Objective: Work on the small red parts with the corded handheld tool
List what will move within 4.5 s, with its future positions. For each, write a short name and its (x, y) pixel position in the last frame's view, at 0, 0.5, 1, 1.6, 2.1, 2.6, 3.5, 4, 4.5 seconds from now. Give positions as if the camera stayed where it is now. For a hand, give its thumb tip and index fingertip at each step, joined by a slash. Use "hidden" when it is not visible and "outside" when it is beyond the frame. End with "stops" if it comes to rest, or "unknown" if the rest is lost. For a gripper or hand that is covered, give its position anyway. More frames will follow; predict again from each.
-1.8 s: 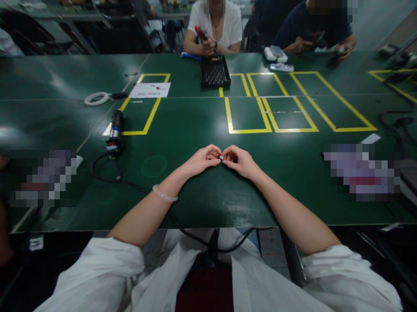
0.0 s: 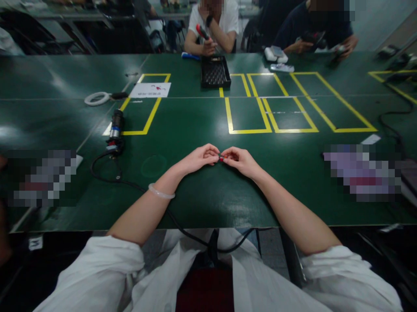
corded black and blue electric screwdriver: (116, 133) (117, 127) (152, 132) (206, 139) (220, 142) (220, 139) (149, 135) (109, 130) (112, 133)
left hand: (219, 159)/(219, 154) (144, 145)/(132, 130) unknown

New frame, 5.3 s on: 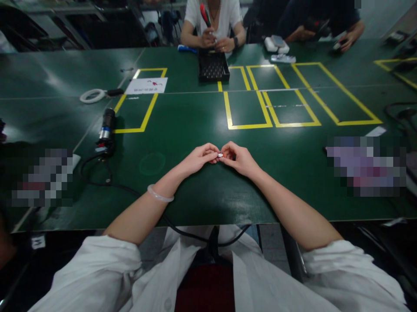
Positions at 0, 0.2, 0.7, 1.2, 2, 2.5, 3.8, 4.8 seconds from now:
corded black and blue electric screwdriver: (106, 131) (106, 131) (106, 131) (106, 131) (106, 131) (106, 131) hidden (218, 135)

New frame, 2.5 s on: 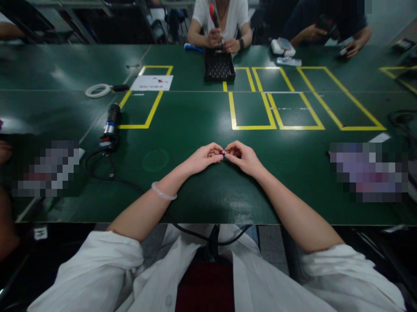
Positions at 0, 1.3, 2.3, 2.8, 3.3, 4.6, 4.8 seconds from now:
corded black and blue electric screwdriver: (111, 126) hidden (225, 134) (224, 135) (225, 134) (214, 135) (197, 134)

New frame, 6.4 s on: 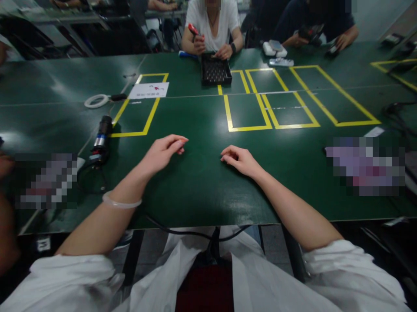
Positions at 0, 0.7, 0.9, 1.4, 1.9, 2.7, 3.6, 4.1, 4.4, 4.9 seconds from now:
left hand: (182, 143)/(185, 141) (214, 154)/(216, 158) (215, 156)/(217, 160) (218, 163)/(217, 161) (218, 166)/(216, 159) (217, 166)/(215, 159) (215, 166)/(216, 159) (216, 164)/(218, 157) (182, 150)/(184, 141) (117, 153)/(97, 145)
right hand: (224, 158)/(222, 157) (219, 162)/(221, 158) stops

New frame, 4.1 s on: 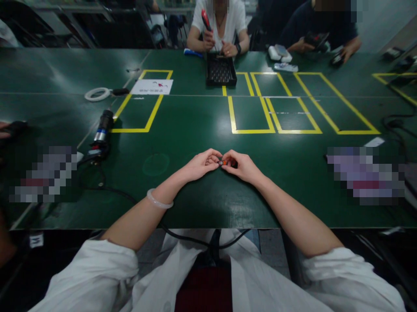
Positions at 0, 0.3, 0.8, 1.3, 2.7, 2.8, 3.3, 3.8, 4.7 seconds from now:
corded black and blue electric screwdriver: (102, 134) (102, 134) (102, 131) (125, 131) (227, 139) (227, 139) (225, 137) (165, 132) (109, 128)
small red and silver part: (221, 162) (222, 161) (222, 160) (222, 159) (227, 157) (227, 157) (228, 152) (230, 156) (229, 156)
left hand: (220, 166)/(222, 159) (186, 150)/(188, 141) (118, 149)/(97, 140) (144, 151)/(126, 139) (230, 162)/(224, 142) (230, 160)/(224, 142) (223, 157)/(219, 139) (168, 149)/(158, 134) (117, 144)/(98, 138)
right hand: (223, 168)/(223, 164) (224, 166)/(224, 162) (224, 165)/(225, 161) (222, 163)/(224, 160) (229, 157)/(230, 159) (230, 156)/(230, 159) (231, 155)/(228, 154) (231, 158)/(228, 157) (230, 159)/(227, 159)

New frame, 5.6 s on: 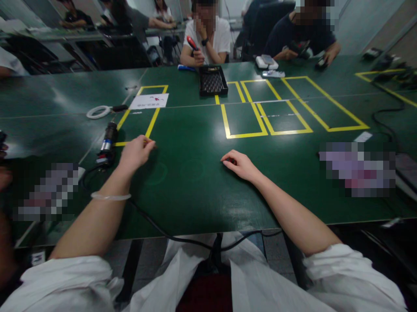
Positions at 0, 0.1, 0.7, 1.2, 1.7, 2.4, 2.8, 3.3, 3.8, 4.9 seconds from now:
left hand: (156, 144)/(152, 146) (180, 146)/(179, 149) (220, 165)/(224, 152) (218, 161)/(222, 157) (220, 163)/(218, 165) (221, 165)/(218, 165) stops
right hand: (225, 163)/(222, 163) (224, 163)/(222, 163) (219, 169)/(216, 166) (221, 168)/(221, 165) (221, 167)/(221, 164) (221, 165)/(221, 164) (221, 165)/(221, 163) (222, 166)/(223, 164) stops

